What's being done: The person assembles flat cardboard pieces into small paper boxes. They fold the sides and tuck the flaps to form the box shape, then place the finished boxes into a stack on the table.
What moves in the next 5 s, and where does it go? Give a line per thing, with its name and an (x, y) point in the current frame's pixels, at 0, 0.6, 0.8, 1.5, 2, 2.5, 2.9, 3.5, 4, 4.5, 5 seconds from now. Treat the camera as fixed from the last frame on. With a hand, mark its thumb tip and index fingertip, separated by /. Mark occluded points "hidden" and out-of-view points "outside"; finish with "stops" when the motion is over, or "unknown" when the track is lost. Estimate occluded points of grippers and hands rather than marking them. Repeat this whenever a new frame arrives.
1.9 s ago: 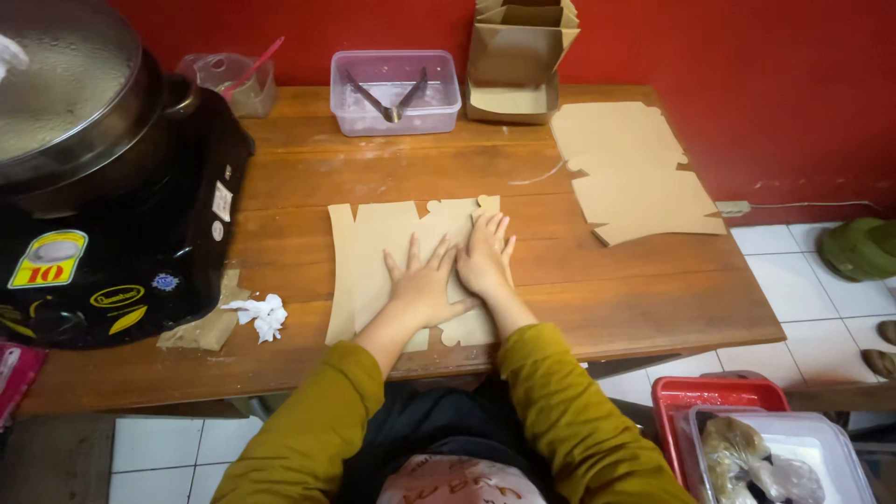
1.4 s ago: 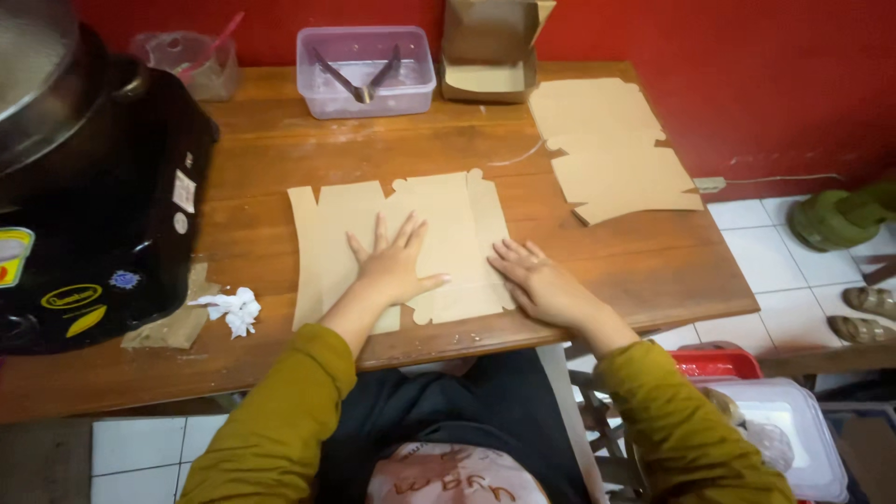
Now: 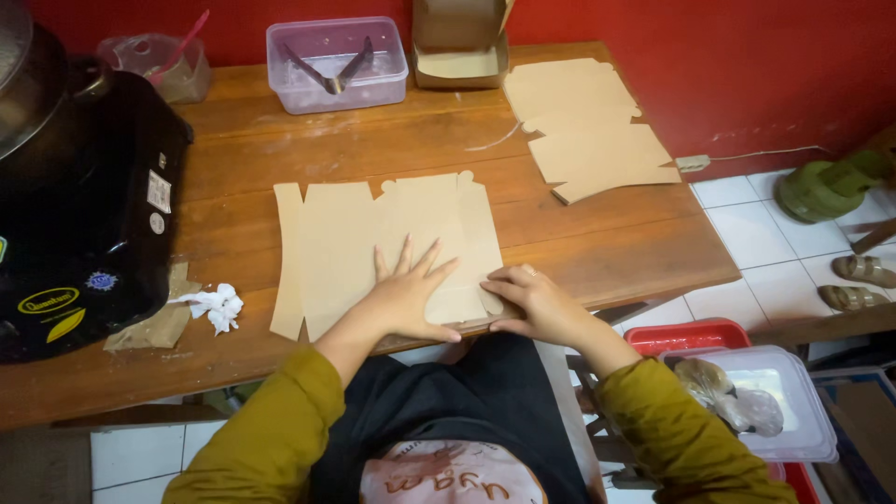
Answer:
brown cardboard box blank: (388, 255) (386, 242) (385, 240) (387, 223) (388, 217) (389, 215) (385, 215) (379, 209) (385, 212) (393, 211) (407, 214)
left hand: (458, 342)/(457, 262) (458, 318)/(457, 247) (460, 316)/(456, 247) (437, 277)/(440, 275) (434, 271)/(428, 247) (436, 272)/(425, 241) (435, 266)/(426, 229) (398, 267)/(392, 258) (401, 269)/(381, 241) (353, 278)/(360, 271) (377, 289)/(372, 275)
right hand: (490, 329)/(485, 287) (485, 275)/(486, 271) (490, 270)/(488, 257) (464, 264)/(468, 247) (454, 269)/(454, 247) (466, 211)/(467, 221) (459, 241)/(456, 214) (437, 245)/(446, 242) (435, 252)/(441, 245) (446, 248)/(455, 229) (401, 278)/(400, 270)

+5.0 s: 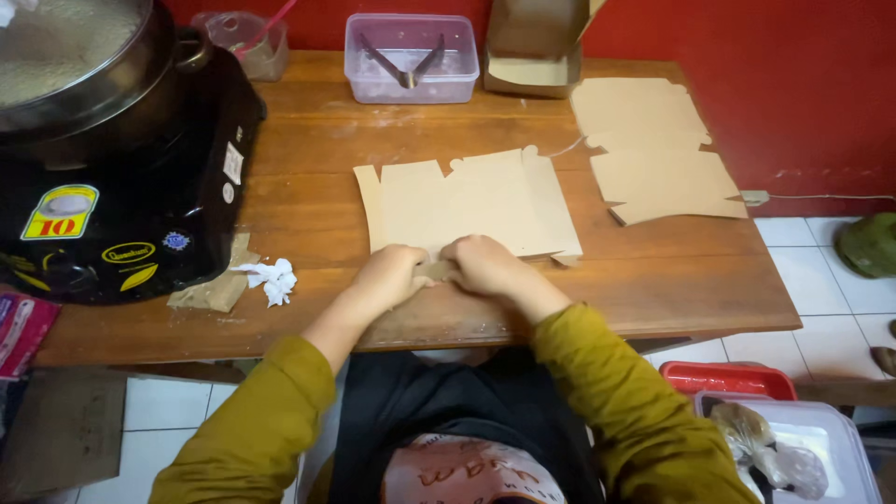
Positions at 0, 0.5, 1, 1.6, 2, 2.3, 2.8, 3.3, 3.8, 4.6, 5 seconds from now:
brown cardboard box blank: (465, 214) (464, 216) (469, 214) (469, 214) (459, 228) (463, 233) (460, 233) (461, 233) (468, 231) (462, 232) (465, 242)
left hand: (425, 284)/(421, 270) (422, 286)/(404, 247) (385, 292)/(381, 290) (383, 283)/(372, 252) (431, 217)/(440, 166) (495, 247)/(518, 185) (487, 254)/(515, 190) (491, 253)/(516, 192) (492, 251)/(489, 154) (494, 251)/(483, 153) (485, 257)/(497, 201)
right hand: (450, 276)/(450, 269) (443, 282)/(444, 261) (445, 273)/(448, 260) (445, 275)/(448, 261) (485, 221)/(478, 210) (541, 203)/(544, 173) (539, 205)/(535, 196) (555, 212)/(546, 206) (512, 195)/(518, 170) (512, 203)/(511, 192) (515, 208)/(515, 210)

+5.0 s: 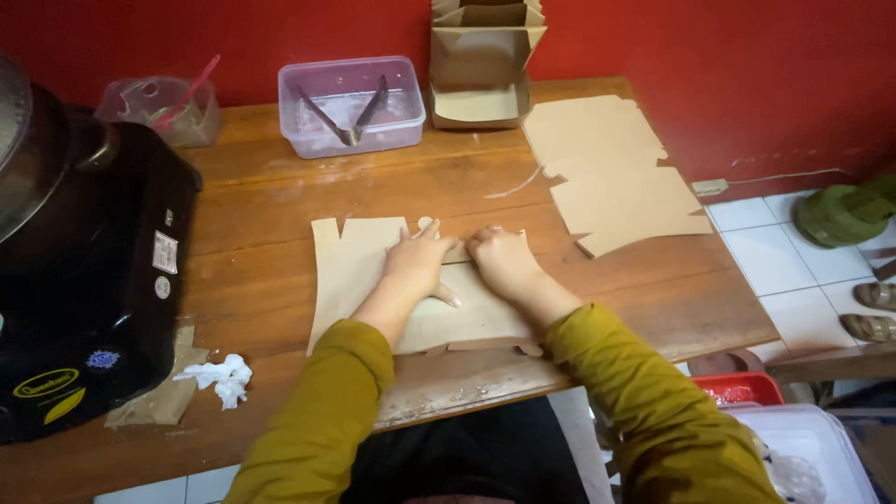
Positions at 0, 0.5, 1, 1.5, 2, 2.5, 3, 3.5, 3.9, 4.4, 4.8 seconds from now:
brown cardboard box blank: (427, 294) (430, 290) (431, 296) (431, 298) (441, 297) (446, 297) (457, 301) (461, 297) (463, 293) (468, 299) (467, 299)
left hand: (450, 308)/(456, 245) (403, 263)/(393, 180) (413, 256)/(410, 239) (411, 254)/(406, 236) (412, 255)/(406, 235) (386, 260)/(389, 243) (395, 256)/(394, 258) (402, 276)/(399, 272) (353, 268)/(350, 254) (354, 277)/(359, 278) (357, 288)/(367, 276)
right hand: (475, 253)/(475, 253) (483, 234)/(470, 226) (437, 231)/(438, 197) (437, 247)/(434, 238) (436, 257)/(437, 258) (412, 246)/(404, 233) (421, 256)/(419, 257) (418, 276)/(409, 258) stops

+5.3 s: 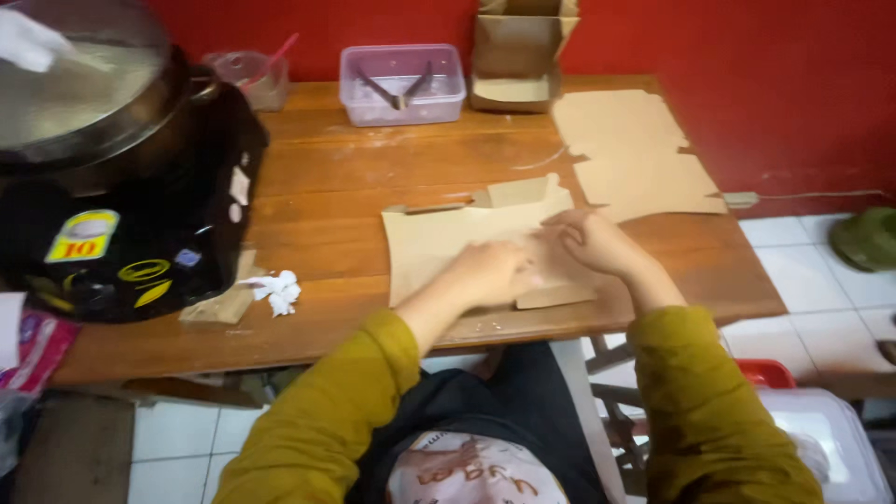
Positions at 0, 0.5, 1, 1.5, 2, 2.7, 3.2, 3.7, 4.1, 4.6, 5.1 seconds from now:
brown cardboard box blank: (487, 252) (465, 240) (423, 253) (421, 258) (415, 265) (426, 265) (423, 275) stops
left hand: (540, 279)/(535, 265) (522, 253)/(525, 239) (480, 230)/(482, 210) (449, 215)/(458, 201) (447, 222)/(445, 190) (459, 207)/(458, 193) (482, 224)/(483, 206) (465, 223)/(463, 211) (461, 227)/(461, 218) (460, 235)/(461, 227) (463, 190)/(450, 192)
right hand: (563, 236)/(545, 224) (581, 265)/(567, 248) (506, 206)/(515, 165) (511, 209)/(505, 173) (505, 207)/(501, 165) (497, 195)/(482, 196) (485, 203)/(478, 204) (503, 207)/(478, 204) (503, 216)/(481, 209) (492, 223)/(485, 216) (461, 223)/(480, 200)

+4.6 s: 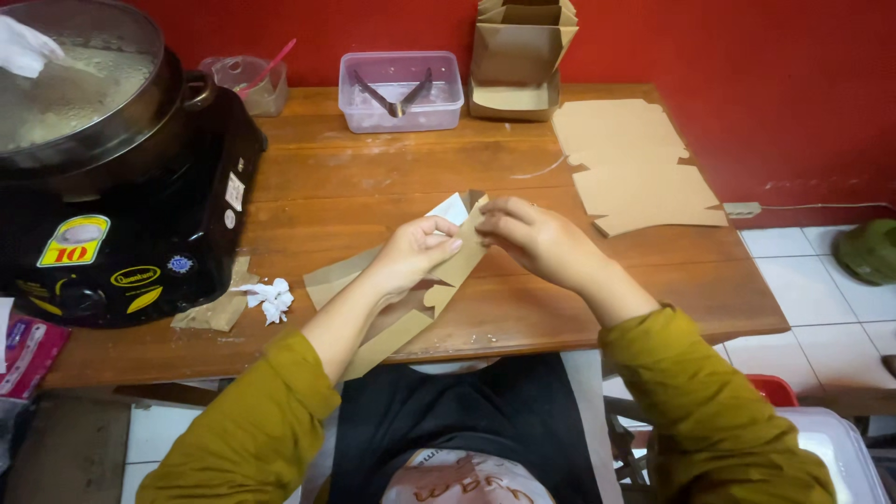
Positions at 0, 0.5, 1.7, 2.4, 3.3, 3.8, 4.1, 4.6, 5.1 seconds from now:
brown cardboard box blank: (409, 287) (414, 285) (436, 221) (428, 236) (453, 213) (448, 226) (433, 217) (453, 202) (448, 206)
left hand: (457, 246)/(459, 237) (460, 202)/(448, 203) (447, 229)/(438, 209) (450, 241)/(443, 230) (406, 280)/(421, 278) (474, 294)/(462, 244) (428, 276)/(426, 271) (428, 261)/(430, 251) (428, 258)/(435, 240)
right hand: (489, 236)/(482, 229) (458, 235)/(478, 212) (469, 236)/(486, 238) (464, 246)/(472, 246) (523, 234)/(537, 176) (445, 288)/(459, 216) (485, 271)/(485, 234) (480, 251)/(481, 201) (472, 247)/(490, 206)

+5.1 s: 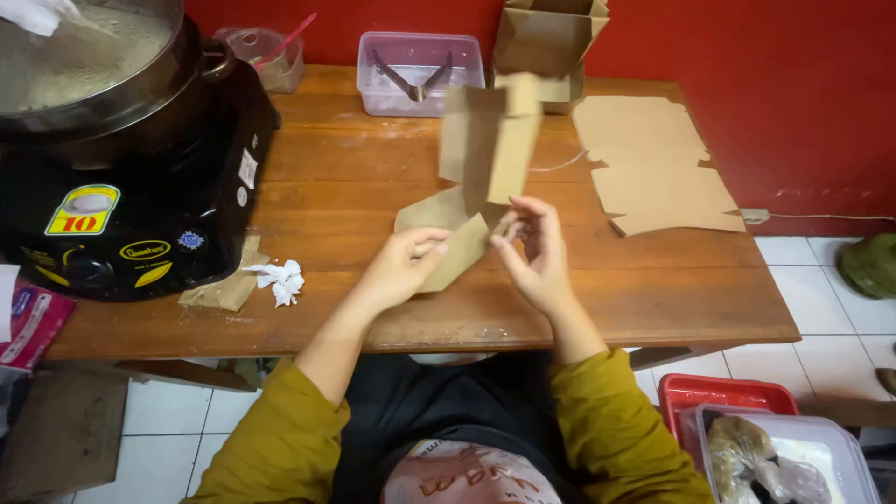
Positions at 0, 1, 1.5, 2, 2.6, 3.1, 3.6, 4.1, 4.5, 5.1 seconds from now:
brown cardboard box blank: (469, 196) (433, 215) (434, 211) (428, 207) (411, 211) (410, 228) (410, 225) (425, 221) (442, 208) (451, 205)
left hand: (444, 248)/(452, 230) (455, 248)/(454, 232) (443, 244)/(448, 232) (441, 252)/(445, 238) (426, 217)/(425, 213) (448, 248)/(442, 246) (452, 246)/(443, 234) (494, 273)/(469, 255) (473, 274)/(467, 275) (462, 219)/(452, 214)
right hand: (492, 239)/(514, 198) (489, 252)/(468, 245) (494, 242)/(468, 236) (465, 251)/(462, 228) (430, 282)/(433, 267) (464, 260)/(482, 267) (472, 261)/(482, 260) (483, 254)/(480, 264) (482, 247)/(516, 194) (487, 247)/(483, 235)

